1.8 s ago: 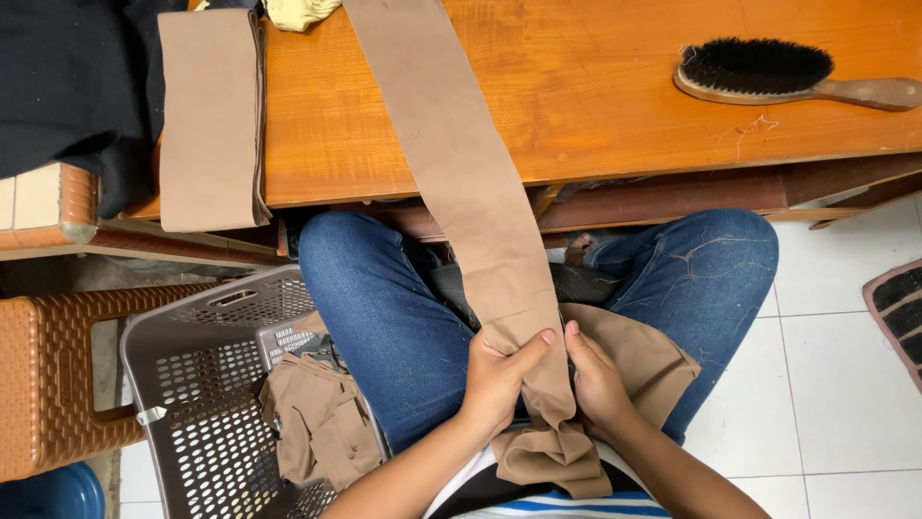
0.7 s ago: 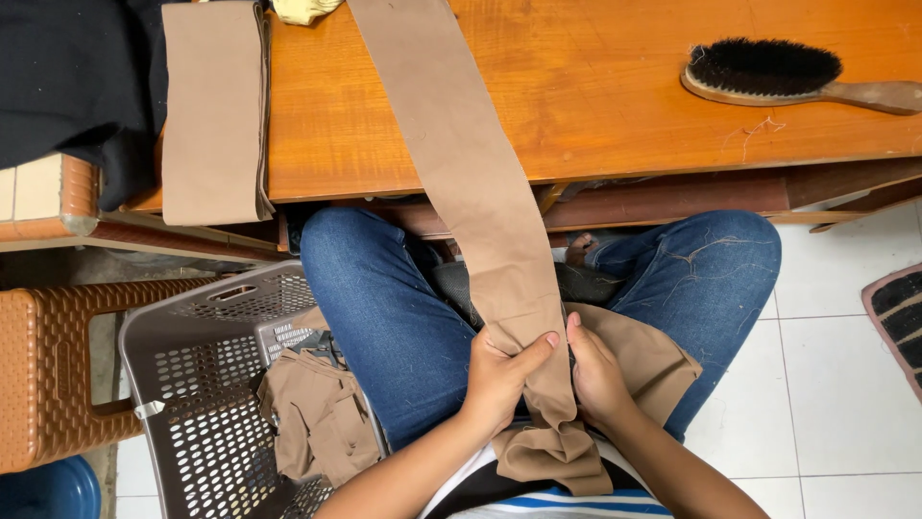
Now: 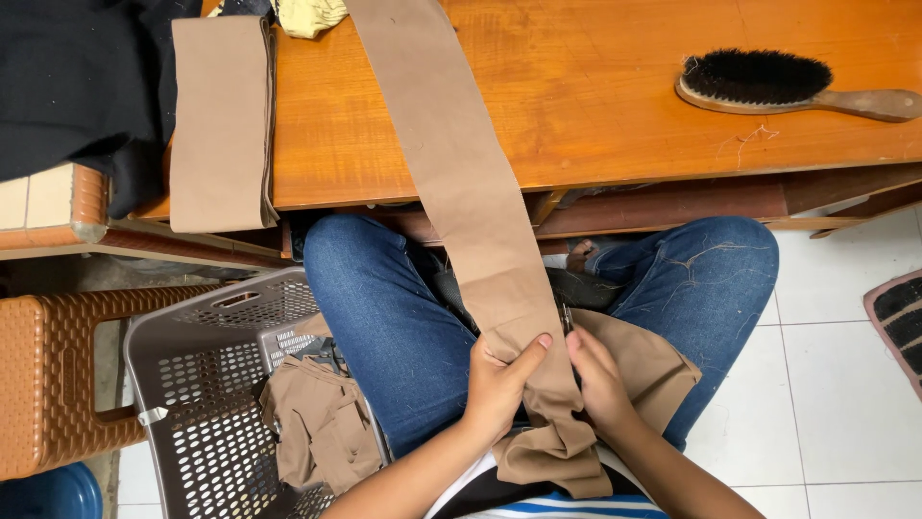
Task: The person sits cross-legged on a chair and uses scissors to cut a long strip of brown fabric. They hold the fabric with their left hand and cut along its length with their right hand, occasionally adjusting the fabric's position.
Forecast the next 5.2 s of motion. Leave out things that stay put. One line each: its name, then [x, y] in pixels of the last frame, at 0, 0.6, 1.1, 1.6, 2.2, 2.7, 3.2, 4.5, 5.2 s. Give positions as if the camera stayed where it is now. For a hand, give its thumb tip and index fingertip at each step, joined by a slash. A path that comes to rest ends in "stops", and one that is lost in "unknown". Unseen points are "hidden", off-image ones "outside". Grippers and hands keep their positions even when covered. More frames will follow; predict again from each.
small black scissors (thread snips): [569, 332] [570, 345] [576, 356] [576, 359] [572, 355] [570, 350] [574, 358] [566, 339] [566, 345]
left hand: [548, 339]/[543, 344] [521, 333]/[531, 314] [557, 329]/[548, 304] [558, 327]/[545, 303] [557, 327]/[545, 306] [556, 328]/[543, 305] [557, 329]/[544, 306] [558, 339]/[548, 319] [549, 328]/[544, 315]
right hand: [573, 330]/[540, 325] [552, 359]/[536, 340] [589, 337]/[559, 328] [578, 336]/[554, 329] [577, 334]/[544, 333] [574, 332]/[540, 332] [575, 332]/[541, 332] [571, 322]/[539, 331] [570, 320]/[542, 329]

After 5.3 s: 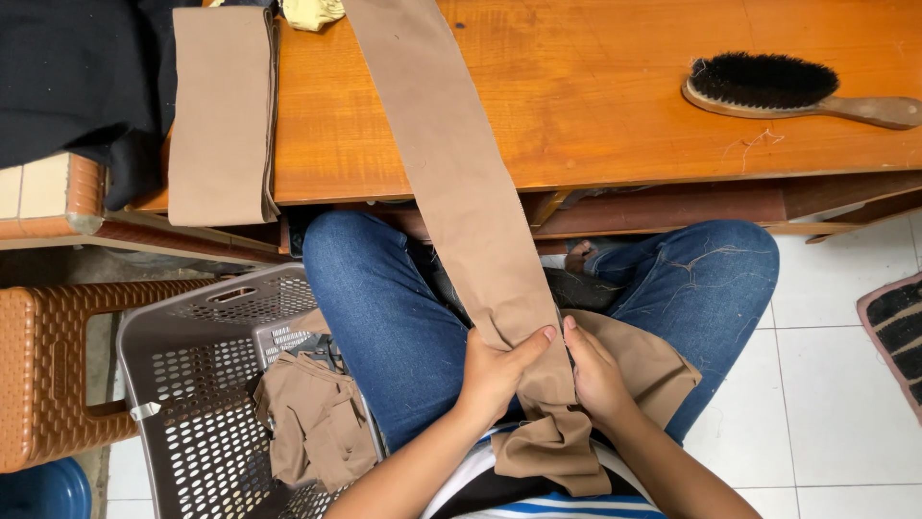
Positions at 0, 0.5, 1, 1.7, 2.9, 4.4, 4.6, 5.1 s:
long brown fabric strip: [481, 238] [482, 239] [483, 239] [483, 240] [480, 244] outside outside outside
small black scissors (thread snips): [566, 346] [570, 350] [567, 347] [568, 341] hidden outside outside outside
left hand: [551, 331]/[546, 315] [549, 332]/[545, 318] [550, 333]/[545, 317] [550, 335]/[545, 317] [551, 341]/[546, 318] outside outside outside
right hand: [570, 322]/[542, 326] [571, 322]/[546, 326] [567, 322]/[542, 326] [572, 320]/[547, 323] [566, 311]/[535, 309] outside outside outside

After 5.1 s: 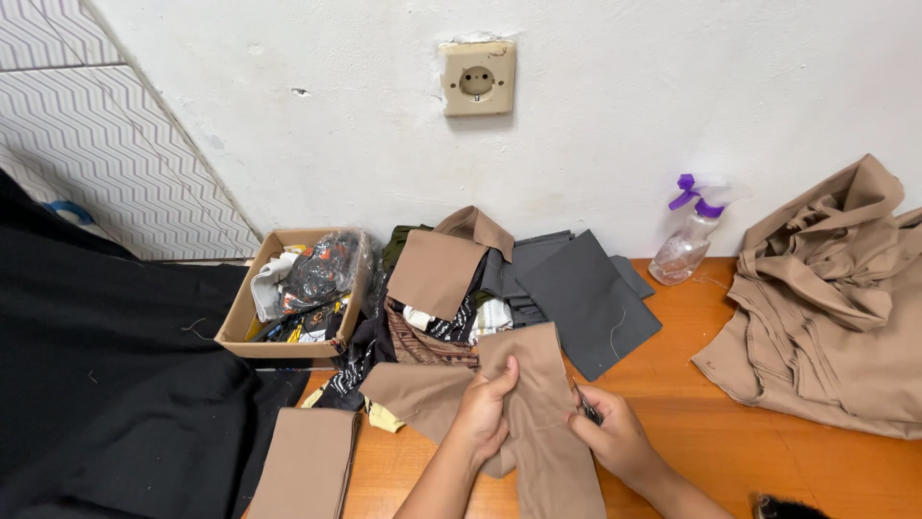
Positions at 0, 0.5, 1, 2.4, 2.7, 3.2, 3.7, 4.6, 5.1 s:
long brown fabric strip: [539, 407] [545, 397] [549, 418] [561, 415] [559, 407] [554, 398] stops
small black scissors (thread snips): [588, 409] [593, 400] [609, 410] [600, 416] stops
left hand: [518, 358]/[526, 358] [542, 361]/[550, 338] [566, 386]/[559, 364] [583, 386]/[572, 376] [583, 387]/[571, 374] [579, 388]/[557, 368] stops
right hand: [567, 415]/[585, 419] [570, 403]/[583, 411] [610, 372]/[581, 405] [596, 383]/[562, 404] [596, 381]/[557, 401] stops

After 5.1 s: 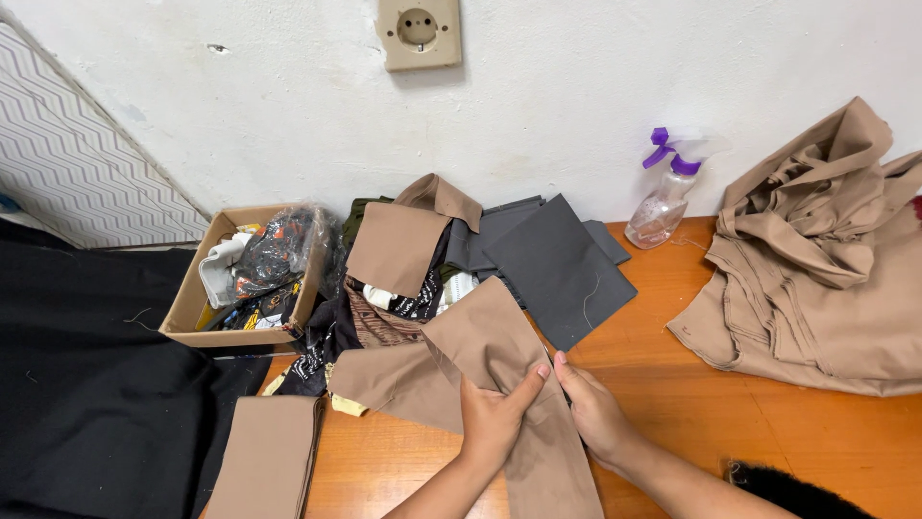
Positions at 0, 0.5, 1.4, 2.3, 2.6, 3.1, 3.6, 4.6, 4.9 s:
long brown fabric strip: [516, 369] [512, 366] [517, 373] [518, 374] [524, 376] [523, 376] [524, 376] [533, 377] [535, 379]
left hand: [543, 364]/[523, 343] [537, 359]/[512, 333] [543, 366]/[516, 338] [547, 369]/[517, 337] [553, 375]/[526, 342] [555, 374]/[532, 343] [556, 375]/[528, 341] [564, 380]/[537, 343] [568, 383]/[542, 344]
right hand: [559, 353]/[517, 371] [561, 355]/[526, 366] [562, 352]/[523, 362] [561, 351]/[520, 365] [568, 349]/[531, 363] [568, 347]/[528, 359] [567, 346]/[524, 356] [575, 343]/[533, 348] [576, 342]/[534, 351]

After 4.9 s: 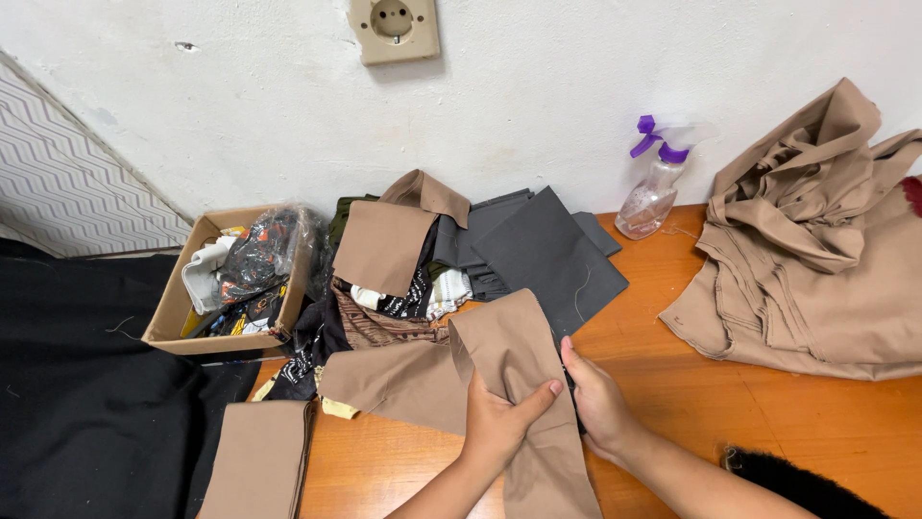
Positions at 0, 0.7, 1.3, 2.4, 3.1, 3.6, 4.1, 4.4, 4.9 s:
small black scissors (thread snips): [569, 383] [570, 382] [567, 377] [571, 374] [572, 375] [575, 374] [576, 371] [565, 341] [556, 368]
left hand: [557, 381]/[531, 341] [556, 381]/[529, 344] [559, 382]/[533, 344] [566, 388]/[546, 347] [566, 390]/[545, 346] [569, 394]/[547, 349] [570, 393]/[549, 349] [546, 378]/[531, 340] [498, 361]/[509, 312]
right hand: [565, 338]/[524, 349] [565, 338]/[526, 344] [565, 337]/[526, 347] [571, 332]/[529, 336] [574, 334]/[529, 338] [579, 332]/[532, 337] [580, 332]/[534, 336] [549, 350]/[528, 347] [540, 387]/[537, 383]

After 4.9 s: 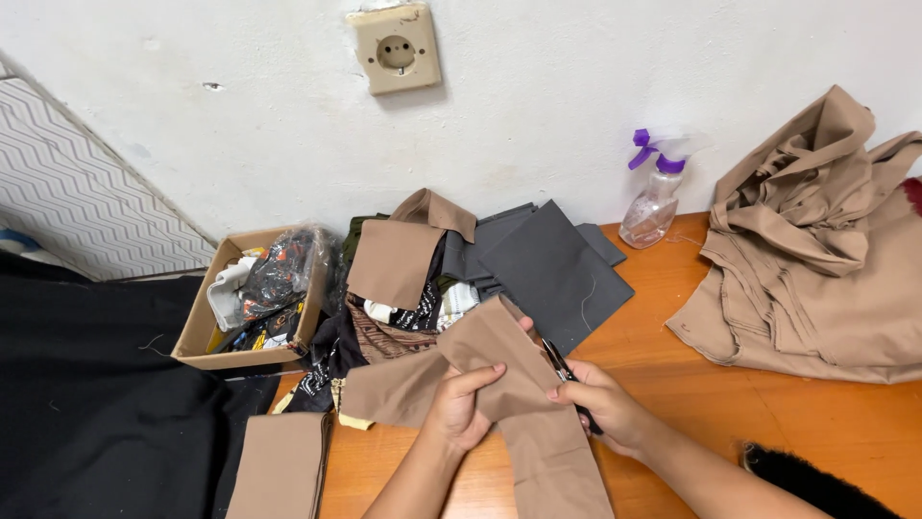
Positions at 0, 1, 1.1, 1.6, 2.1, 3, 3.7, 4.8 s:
long brown fabric strip: [519, 389] [499, 366] [501, 366] [498, 368] [500, 368] [501, 370] [503, 371] [513, 375]
small black scissors (thread snips): [565, 375] [570, 396] [570, 396] [566, 392] [563, 389] [558, 385] [550, 375] [573, 398]
left hand: [506, 367]/[517, 321] [529, 360]/[516, 348] [529, 361]/[516, 349] [535, 365]/[525, 361] [536, 366]/[522, 363] [540, 368]/[526, 365] [540, 370]/[522, 352] [553, 382]/[546, 369]
right hand: [550, 393]/[547, 390] [561, 367]/[530, 372] [562, 367]/[533, 373] [557, 365]/[525, 381] [556, 365]/[527, 381] [556, 364]/[528, 373] [553, 364]/[517, 376] [564, 362]/[536, 379]

